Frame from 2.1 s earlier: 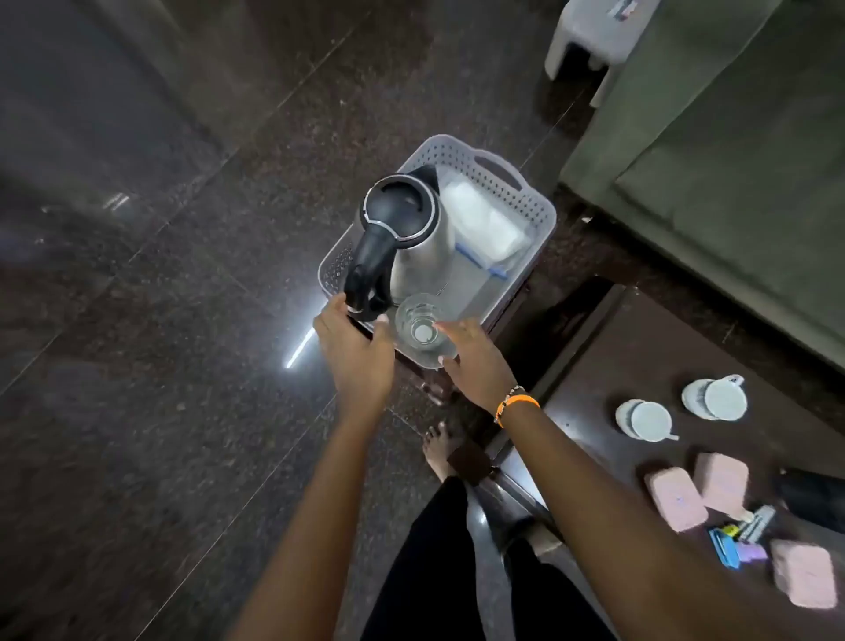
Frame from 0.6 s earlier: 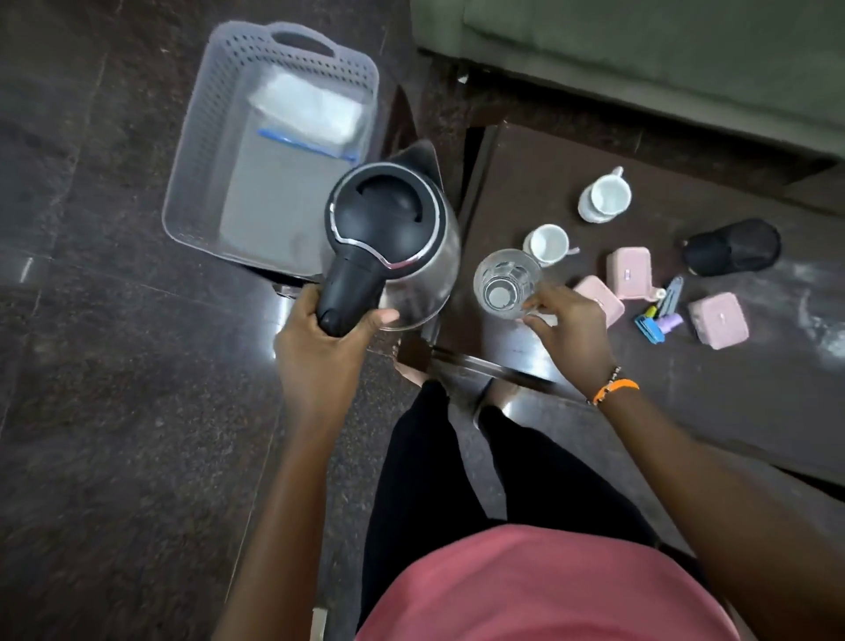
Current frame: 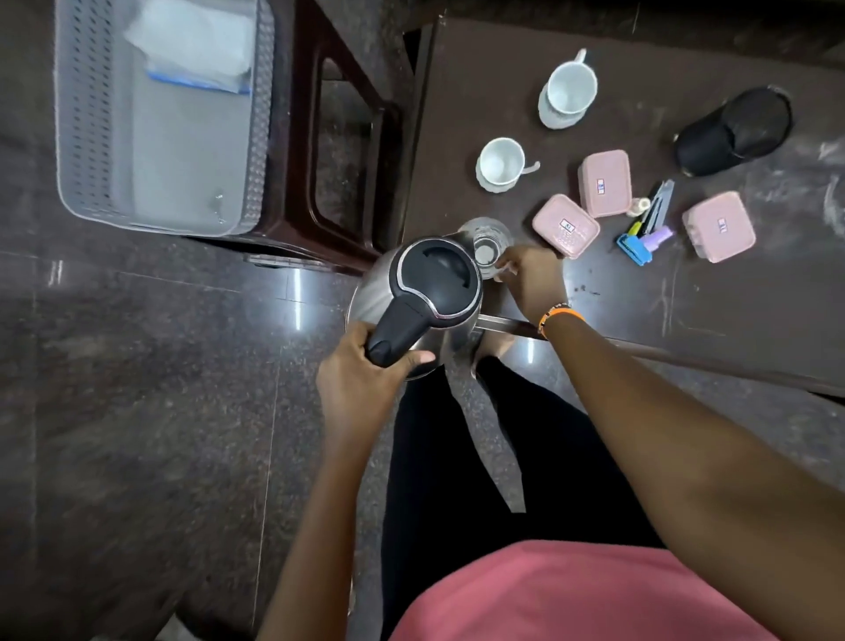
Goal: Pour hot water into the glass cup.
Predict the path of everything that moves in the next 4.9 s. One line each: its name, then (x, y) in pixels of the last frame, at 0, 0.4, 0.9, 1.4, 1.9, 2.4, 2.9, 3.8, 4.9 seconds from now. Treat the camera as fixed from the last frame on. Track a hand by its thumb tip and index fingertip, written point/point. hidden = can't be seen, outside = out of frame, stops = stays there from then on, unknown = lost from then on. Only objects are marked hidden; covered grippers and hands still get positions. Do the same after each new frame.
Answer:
steel electric kettle with black lid: (420, 301) (444, 316) (456, 323) (464, 323) (465, 325) (467, 321) stops
left hand: (431, 350)/(387, 346) (460, 344)/(410, 355) (475, 330)/(424, 347) (479, 316)/(425, 341) (483, 311)/(430, 333) (486, 301)/(432, 319) (478, 299)/(433, 320) (480, 291)/(438, 311) (478, 280)/(433, 299)
right hand: (502, 277)/(499, 266) (520, 287)/(512, 243) (510, 283)/(515, 226) (510, 276)/(511, 223) (509, 279)/(513, 225) (507, 277)/(512, 224) (509, 277)/(508, 227) (508, 268)/(506, 229) (504, 274)/(508, 226)

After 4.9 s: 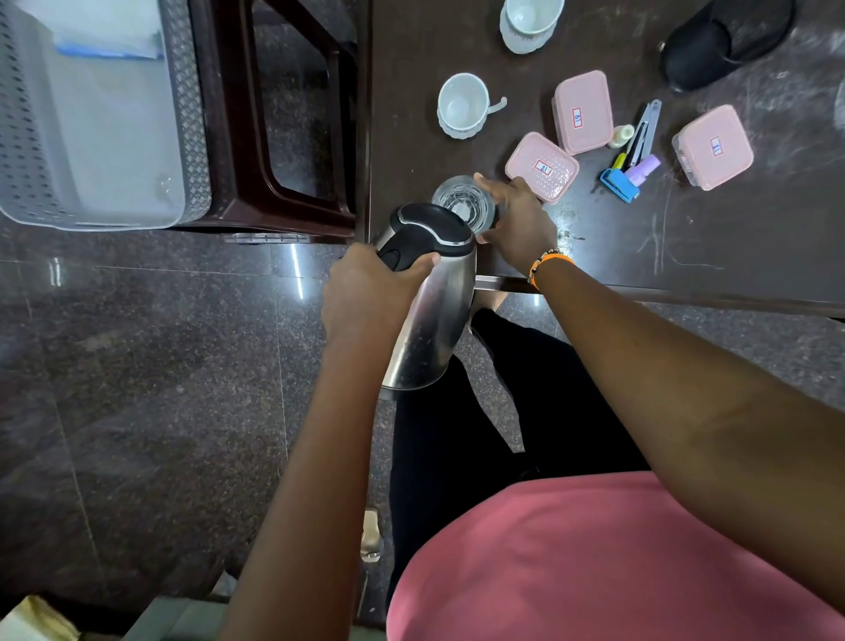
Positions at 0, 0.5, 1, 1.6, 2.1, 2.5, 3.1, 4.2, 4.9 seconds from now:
left hand: (437, 247)/(395, 271) (442, 244)/(395, 265) (439, 240)/(393, 257) (438, 237)/(390, 250) (439, 241)/(391, 256) (442, 243)/(395, 258) (449, 242)/(396, 262) (445, 238)/(398, 251) (441, 235)/(395, 248)

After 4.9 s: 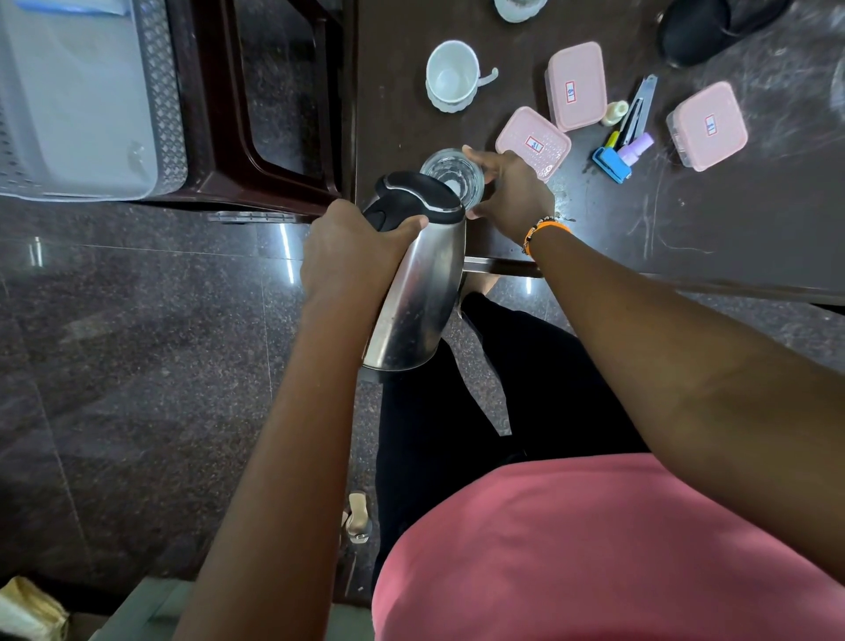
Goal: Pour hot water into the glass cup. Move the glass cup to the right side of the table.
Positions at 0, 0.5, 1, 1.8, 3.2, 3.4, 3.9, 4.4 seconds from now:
steel electric kettle with black lid: (417, 264) (413, 267) (415, 258) (308, 224) (28, 54) (31, 89) stops
clear drinking glass: (452, 178) (450, 181) (450, 181) hidden (391, 166) (391, 166) (391, 166) (468, 134)
left hand: (424, 209)/(377, 223) (414, 219)/(381, 239) (408, 256)/(369, 299) (204, 294)/(208, 310) outside outside (319, 187)/(319, 145) (441, 147)/(443, 104)
right hand: (468, 216)/(464, 149) (469, 217)/(465, 149) (468, 216)/(465, 148) (334, 176)/(326, 165) (150, 129)/(138, 99) (192, 145)/(172, 116) (418, 234)/(435, 148) (474, 191)/(479, 105)

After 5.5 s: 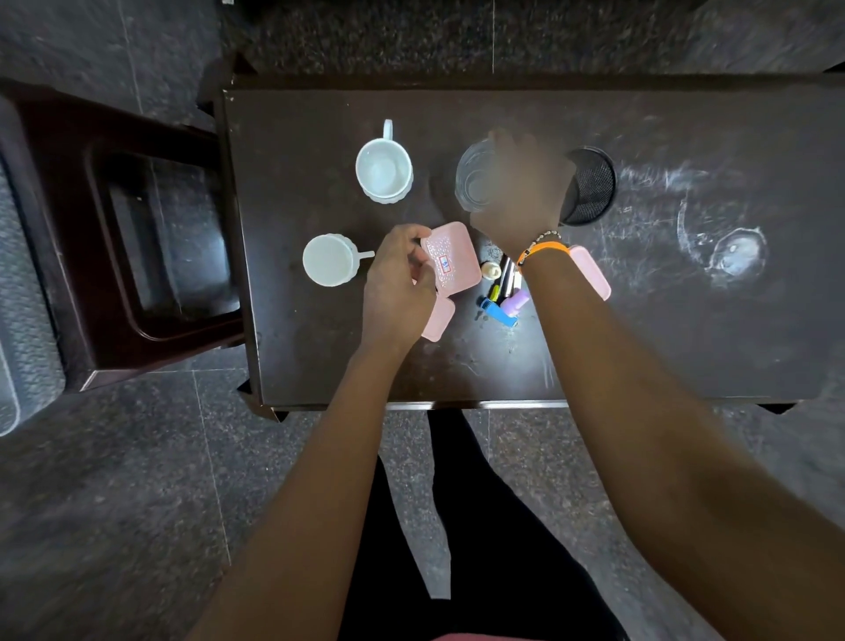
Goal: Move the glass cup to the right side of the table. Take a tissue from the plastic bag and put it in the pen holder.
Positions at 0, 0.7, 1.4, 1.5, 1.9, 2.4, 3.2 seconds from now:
clear plastic bag with blue zip: outside outside outside outside outside outside (270, 317)
left hand: (423, 268)/(427, 235) (293, 289)/(283, 260) outside outside outside outside (228, 389)/(201, 387)
right hand: (481, 213)/(500, 136) (331, 263)/(315, 222) outside outside outside outside (304, 353)/(288, 287)

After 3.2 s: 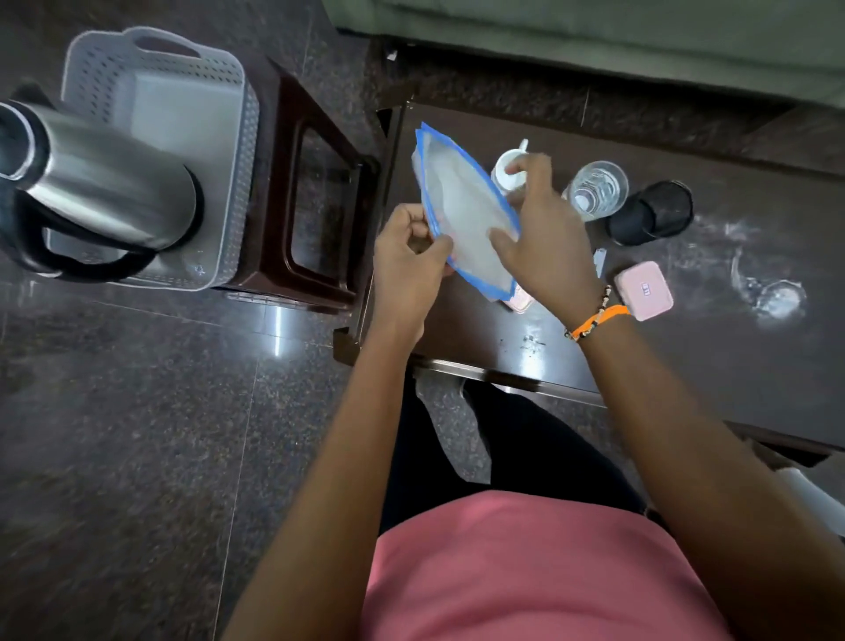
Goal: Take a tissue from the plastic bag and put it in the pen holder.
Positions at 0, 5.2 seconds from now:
clear plastic bag with blue zip: (465, 215) (551, 283)
left hand: (444, 242)/(446, 224) (474, 296)/(481, 278)

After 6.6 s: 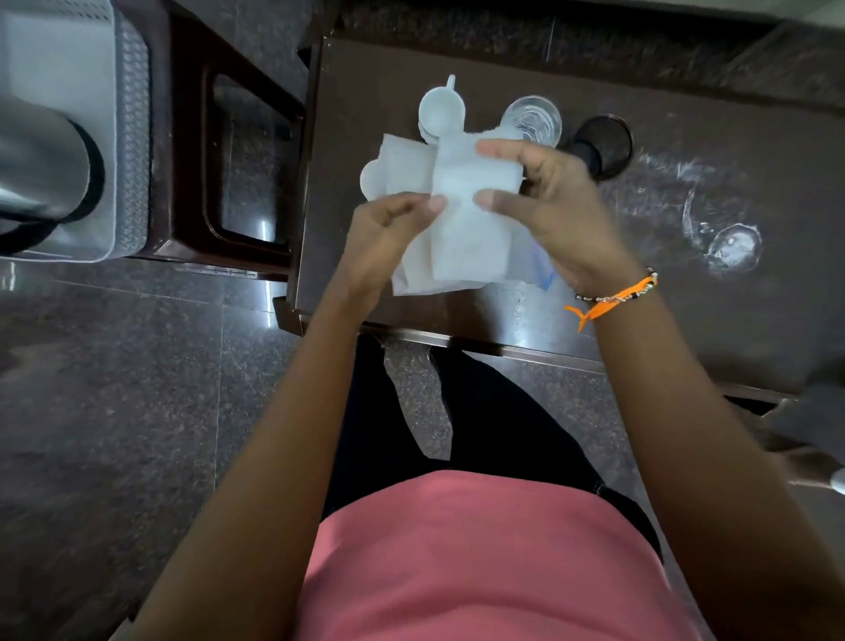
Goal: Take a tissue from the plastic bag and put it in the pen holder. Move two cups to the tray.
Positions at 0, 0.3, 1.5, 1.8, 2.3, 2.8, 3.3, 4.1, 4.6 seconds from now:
clear plastic bag with blue zip: (420, 231) (438, 242) (482, 227) (481, 223) (484, 228) (454, 289) (434, 307) (393, 253) (395, 247)
white tissue: (473, 205) (475, 220) (609, 138) (593, 151) stops
left hand: (437, 205)/(446, 212) (438, 205)/(444, 208) (454, 220)/(402, 174) (446, 221)/(399, 189) (432, 245)/(431, 241) (390, 264)/(400, 243) (378, 282)/(380, 291) (408, 287)/(411, 255) (418, 260)/(425, 245)
right hand: (476, 202)/(479, 151) (485, 195)/(495, 182) (621, 140)/(632, 131) (617, 162)/(628, 158) (506, 251)/(540, 243) (496, 283)/(489, 267) (465, 298)/(478, 301) (476, 241)/(476, 224) (474, 215)/(481, 192)

